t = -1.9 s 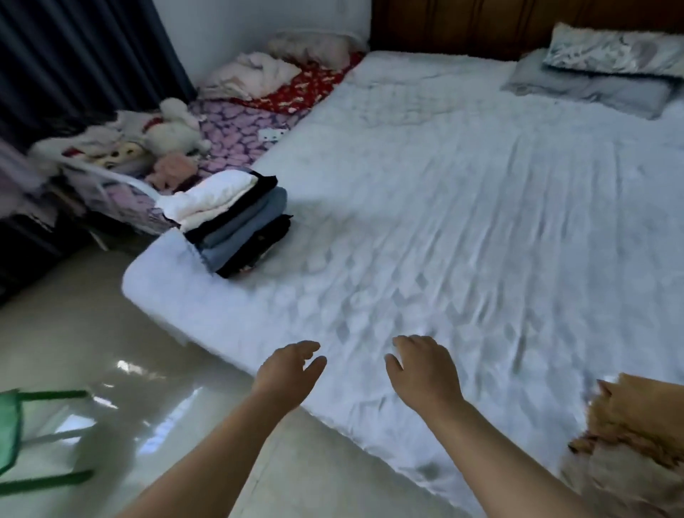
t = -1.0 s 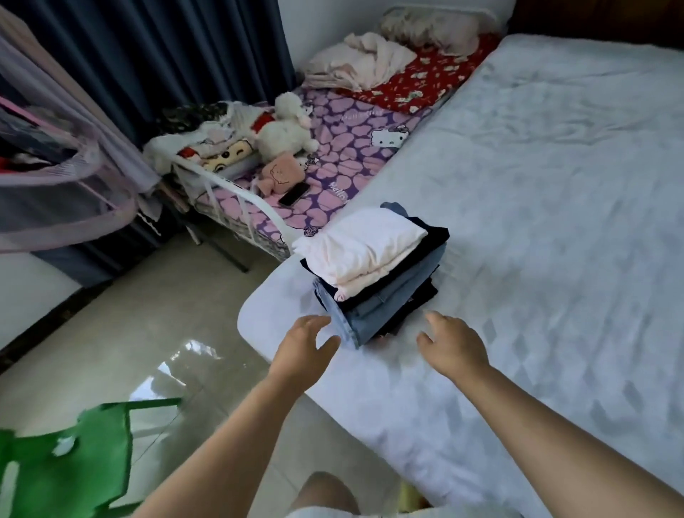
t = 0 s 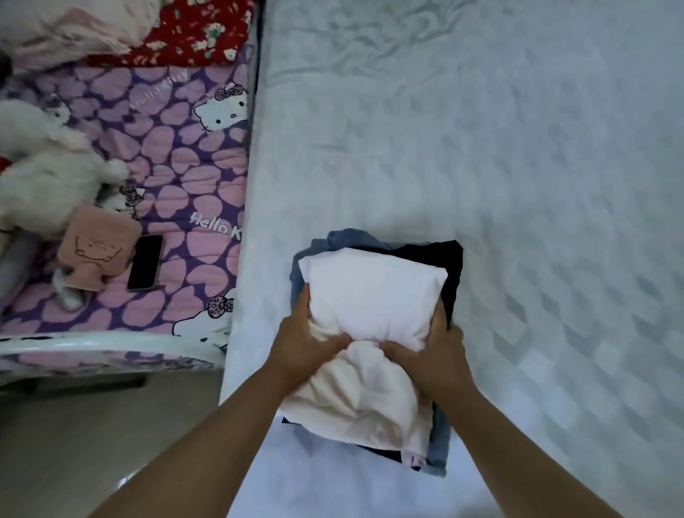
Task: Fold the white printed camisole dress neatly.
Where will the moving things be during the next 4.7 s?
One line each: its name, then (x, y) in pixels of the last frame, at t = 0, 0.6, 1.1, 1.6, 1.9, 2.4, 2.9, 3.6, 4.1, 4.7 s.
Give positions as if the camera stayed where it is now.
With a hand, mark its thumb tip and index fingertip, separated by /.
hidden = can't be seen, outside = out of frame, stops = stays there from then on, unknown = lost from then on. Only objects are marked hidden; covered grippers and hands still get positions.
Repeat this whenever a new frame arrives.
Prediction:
folded clothes bundle with pale pink top: (367, 347) (374, 354) (434, 358) outside outside outside outside outside outside outside
left hand: (358, 337)/(313, 277) (371, 351)/(328, 292) (445, 346)/(379, 275) outside outside outside outside outside outside outside
right hand: (376, 341)/(440, 285) (383, 350)/(448, 296) (454, 353)/(534, 289) outside outside outside outside outside outside outside

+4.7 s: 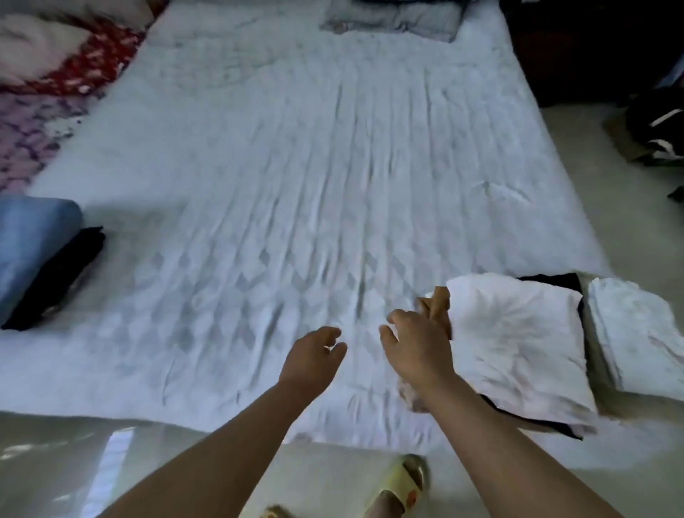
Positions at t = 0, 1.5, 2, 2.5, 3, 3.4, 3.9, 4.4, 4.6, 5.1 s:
folded blue jeans stack: (37, 256) (37, 256) (34, 261) (37, 265) (16, 273) (44, 275) (157, 298) (308, 279) (341, 272) (356, 321)
left hand: (343, 343)/(340, 331) outside outside outside outside outside/(7, 213) (94, 291)/(124, 219) (274, 268)/(276, 209) (315, 268)/(303, 213) (344, 326)/(309, 280)
right hand: (384, 318)/(391, 321) outside/(39, 231) (5, 259)/(46, 230) (21, 261)/(68, 232) (5, 268)/(49, 234) (24, 269)/(91, 238) (148, 293)/(227, 263) (319, 275)/(390, 242) (353, 266)/(422, 231) (375, 322)/(414, 285)

